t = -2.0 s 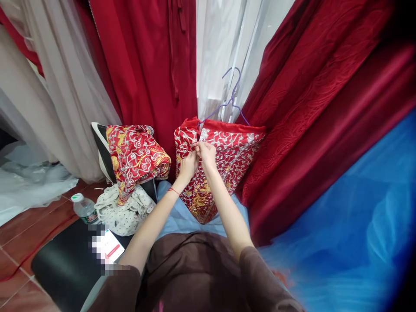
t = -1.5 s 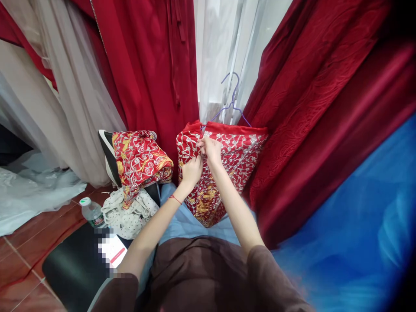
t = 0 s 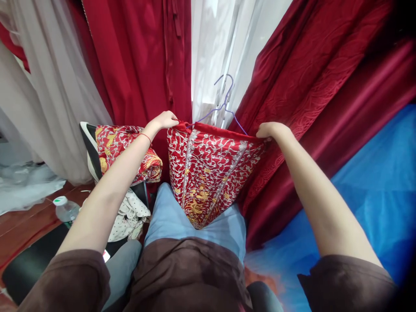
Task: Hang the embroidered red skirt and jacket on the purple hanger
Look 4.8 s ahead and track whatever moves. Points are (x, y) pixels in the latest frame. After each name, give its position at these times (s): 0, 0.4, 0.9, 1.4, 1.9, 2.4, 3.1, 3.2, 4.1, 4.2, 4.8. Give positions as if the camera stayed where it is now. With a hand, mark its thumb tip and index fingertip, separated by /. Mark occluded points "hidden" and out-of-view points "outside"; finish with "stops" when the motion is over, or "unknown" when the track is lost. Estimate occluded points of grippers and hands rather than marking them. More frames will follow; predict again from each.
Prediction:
left hand: (176, 124)/(174, 128) (177, 118)/(176, 122) (182, 121)/(182, 121) (186, 113)/(185, 117) (186, 130)/(185, 120) (178, 115)/(179, 119) (179, 118)/(179, 123) (178, 118)/(180, 122) (184, 141)/(182, 143) (185, 142)/(183, 142) (189, 147)/(183, 151)
right hand: (253, 140)/(258, 142) (260, 134)/(260, 137) (256, 128)/(256, 130) (254, 113)/(250, 118) (211, 136)/(213, 132) (203, 121)/(198, 119) (184, 139)/(179, 139) (184, 138)/(180, 137) (185, 140)/(187, 140) (186, 138)/(187, 138) (188, 118)/(196, 122)

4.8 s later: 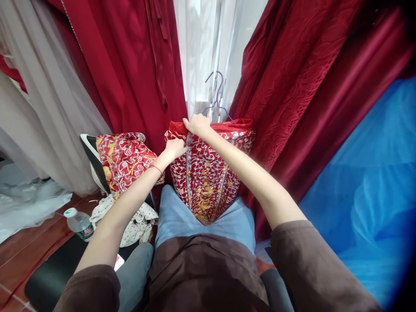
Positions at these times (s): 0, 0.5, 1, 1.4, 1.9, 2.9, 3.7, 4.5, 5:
red embroidered skirt: (209, 172) (209, 172) (212, 164) (213, 165) (213, 166) stops
left hand: (188, 146)/(183, 151) (182, 145)/(183, 145) (194, 164)/(196, 163) (193, 168)/(193, 165) (189, 149)/(187, 147) (187, 144)/(189, 145) (190, 149)/(188, 147) (178, 149)/(177, 145) (178, 140)/(179, 143)
right hand: (184, 118)/(192, 121) (181, 137)/(178, 136) (198, 180)/(194, 182) (198, 190)/(194, 195) (199, 195)/(196, 201) (184, 156)/(180, 158) (180, 163)/(182, 164) (182, 165)/(184, 168) (177, 185)/(178, 185)

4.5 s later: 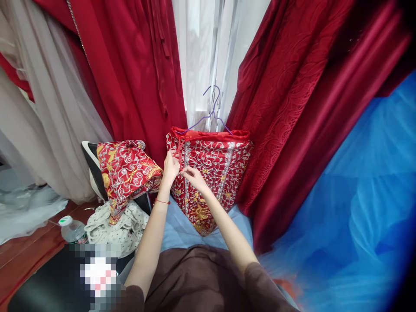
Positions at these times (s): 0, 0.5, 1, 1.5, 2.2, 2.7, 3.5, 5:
left hand: (177, 157)/(176, 153) (178, 147)/(178, 150) (181, 152)/(181, 155) (183, 155)/(183, 156) (181, 157)/(180, 161) (188, 140)/(188, 144) (179, 146)/(178, 153) (184, 141)/(182, 147)
right hand: (180, 172)/(182, 175) (175, 193)/(176, 193) (186, 135)/(187, 140) unknown

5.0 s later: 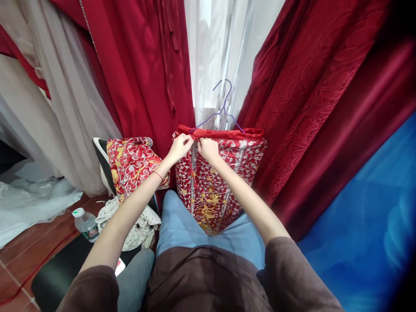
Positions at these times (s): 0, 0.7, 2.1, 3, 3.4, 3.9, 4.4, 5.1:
left hand: (192, 139)/(189, 145) (184, 131)/(187, 133) (192, 148)/(192, 148) (178, 132)/(177, 131) (177, 131)/(175, 129) (181, 133)/(184, 123) (182, 124)/(182, 125) (182, 130)/(184, 130)
right hand: (199, 141)/(199, 144) (214, 135)/(219, 141) (195, 144)/(193, 143) (206, 136)/(204, 136) (215, 135)/(210, 133) (229, 138)/(230, 133) (254, 129)/(254, 133) (242, 136)/(243, 137)

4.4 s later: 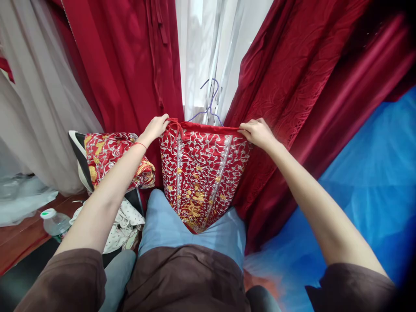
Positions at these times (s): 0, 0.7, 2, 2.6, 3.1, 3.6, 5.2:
red embroidered jacket: (114, 158) (114, 158) hidden (123, 173) (119, 179) (164, 175) (181, 178)
right hand: (239, 130)/(239, 133) (229, 136)/(229, 137) (226, 137)/(226, 139) (169, 163)/(167, 147) (147, 146)/(150, 147) (180, 74)/(184, 91) (181, 132)/(188, 137)

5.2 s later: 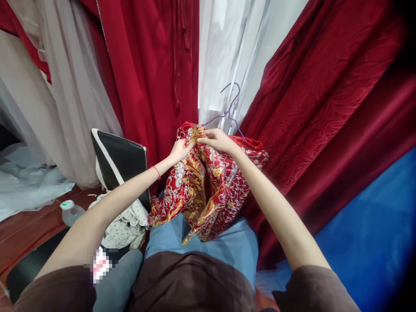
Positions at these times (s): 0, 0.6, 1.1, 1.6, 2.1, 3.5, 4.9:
red embroidered skirt: (239, 178) (226, 178) (221, 178) (219, 178) (214, 180) stops
red embroidered jacket: (197, 182) (173, 152) (164, 148) (190, 128) (209, 125) (201, 130) (207, 128)
left hand: (196, 141)/(194, 144) (167, 108)/(168, 110) (173, 114)/(170, 114) (212, 107)/(205, 108) (217, 120)/(205, 126) (191, 129)/(188, 125) (165, 141)/(163, 143)
right hand: (198, 135)/(205, 140) (192, 131)/(193, 129) (199, 136)/(200, 145) (192, 137)/(191, 137) (235, 124)/(236, 131) (226, 130)/(227, 137) (238, 128)/(232, 132)

